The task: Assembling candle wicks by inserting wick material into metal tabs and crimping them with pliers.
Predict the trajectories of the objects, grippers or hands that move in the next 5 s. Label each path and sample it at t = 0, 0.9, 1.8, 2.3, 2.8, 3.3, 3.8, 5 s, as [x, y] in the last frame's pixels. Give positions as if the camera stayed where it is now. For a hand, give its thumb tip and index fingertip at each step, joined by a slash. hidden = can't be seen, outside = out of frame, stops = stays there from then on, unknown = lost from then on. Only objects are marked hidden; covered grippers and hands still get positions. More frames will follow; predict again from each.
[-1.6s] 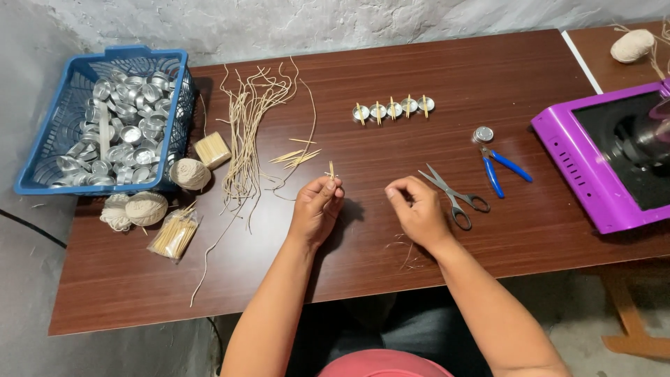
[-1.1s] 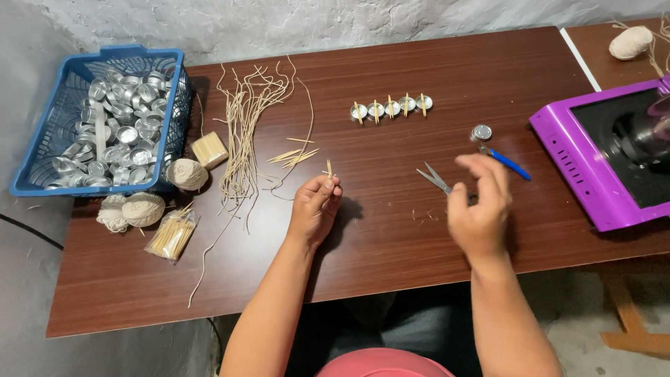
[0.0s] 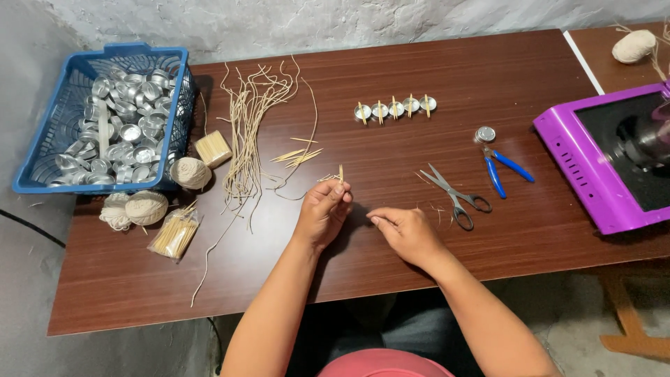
toothpick holder with wick: [341, 176] [350, 181] [336, 174] [349, 180] [360, 184] [358, 183] [365, 189] [381, 200]
left hand: [343, 186]/[346, 186] [350, 191]/[353, 192] [338, 184]/[342, 185] [348, 188]/[351, 189] [358, 191]/[362, 191] [355, 190]/[360, 191] [360, 196]/[366, 198] [372, 207]/[378, 204]
right hand: [376, 218]/[366, 216] [373, 222]/[372, 222] [383, 208]/[376, 208] [364, 218]/[363, 213] [392, 195]/[387, 195] [398, 190]/[396, 193] [399, 194]/[391, 199] [389, 202]/[385, 195]

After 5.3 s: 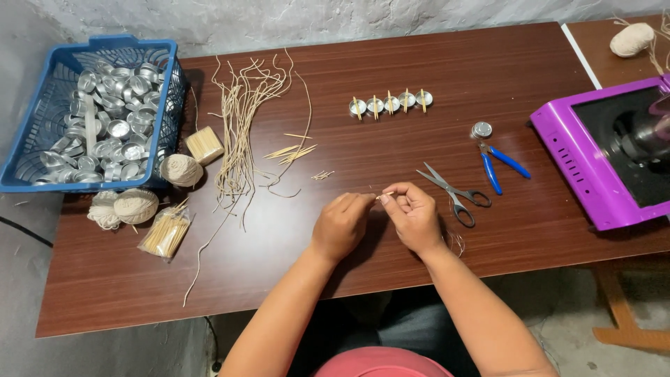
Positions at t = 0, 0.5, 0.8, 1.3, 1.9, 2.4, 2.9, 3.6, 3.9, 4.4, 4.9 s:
left hand: [368, 202]/[374, 201] [368, 201]/[374, 198] [368, 199]/[378, 195] [365, 199]/[372, 194] [366, 200]/[372, 196] [372, 203]/[377, 199] [373, 206]/[379, 204] [371, 206]/[378, 192] [370, 207]/[374, 192] [371, 207]/[369, 185] [370, 207]/[368, 200]

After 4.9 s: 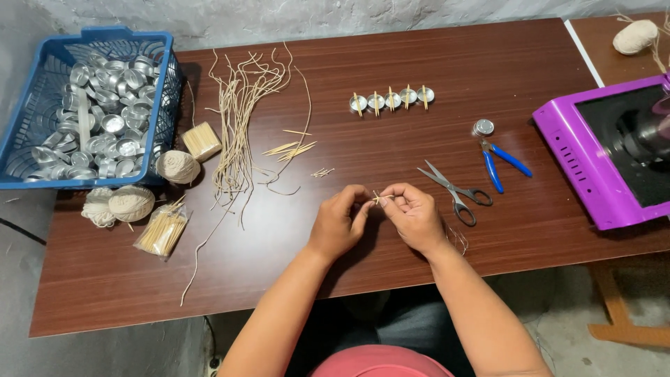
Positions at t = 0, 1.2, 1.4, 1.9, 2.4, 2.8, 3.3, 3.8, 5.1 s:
toothpick holder with wick: [379, 199] [371, 191] [371, 191] [370, 195] [373, 219] [374, 230] [366, 205] stops
left hand: [371, 205]/[369, 198] [365, 197]/[369, 193] [364, 197]/[369, 193] [367, 200]/[370, 195] [366, 223]/[369, 220] [365, 232]/[368, 232] [364, 207]/[367, 205] stops
right hand: [383, 200]/[381, 196] [379, 199]/[378, 199] [378, 202]/[376, 201] [380, 202]/[377, 203] [373, 208]/[371, 207] [370, 218]/[367, 220] [368, 206]/[369, 206] [374, 205]/[370, 207] [373, 204]/[372, 208]

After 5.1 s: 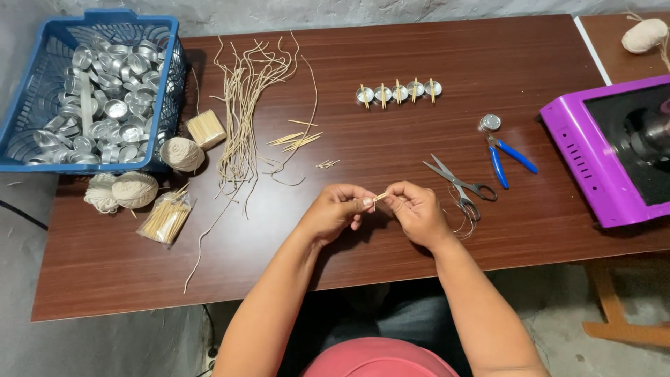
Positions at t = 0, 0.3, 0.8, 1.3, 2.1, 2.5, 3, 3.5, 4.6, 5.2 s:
toothpick holder with wick: [378, 199] [379, 210] [381, 197] [382, 199] [377, 189] [375, 182] [374, 181] [375, 183] [375, 187] [359, 172]
blue-handled pliers: [502, 157] [502, 157] [502, 157] [502, 157] [502, 157] [502, 157] [501, 155] [532, 185] [391, 222] [400, 208]
left hand: [373, 201]/[375, 199] [373, 214]/[375, 212] [375, 203]/[377, 192] [378, 209]/[379, 206] [374, 198]/[376, 199] [371, 191]/[373, 194] [369, 193]/[375, 195] [368, 199]/[374, 196] [369, 196]/[371, 199] [358, 182]/[363, 182]
right hand: [381, 197]/[379, 201] [380, 198]/[381, 201] [392, 189]/[390, 188] [394, 185]/[392, 185] [394, 185]/[394, 190] [398, 190]/[399, 173] [487, 170]/[502, 165] [555, 204]/[532, 204] [403, 224]/[391, 228] [410, 206]/[404, 209]

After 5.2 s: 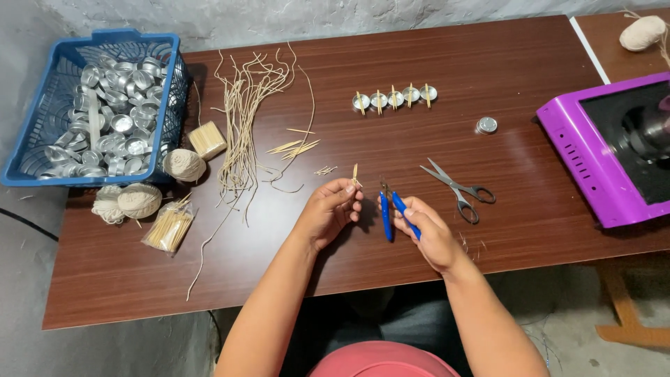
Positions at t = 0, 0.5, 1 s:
blue-handled pliers: [395, 210] [532, 170] [514, 168]
right hand: [405, 208]/[399, 211] [549, 189]/[532, 186] [507, 178]/[516, 179]

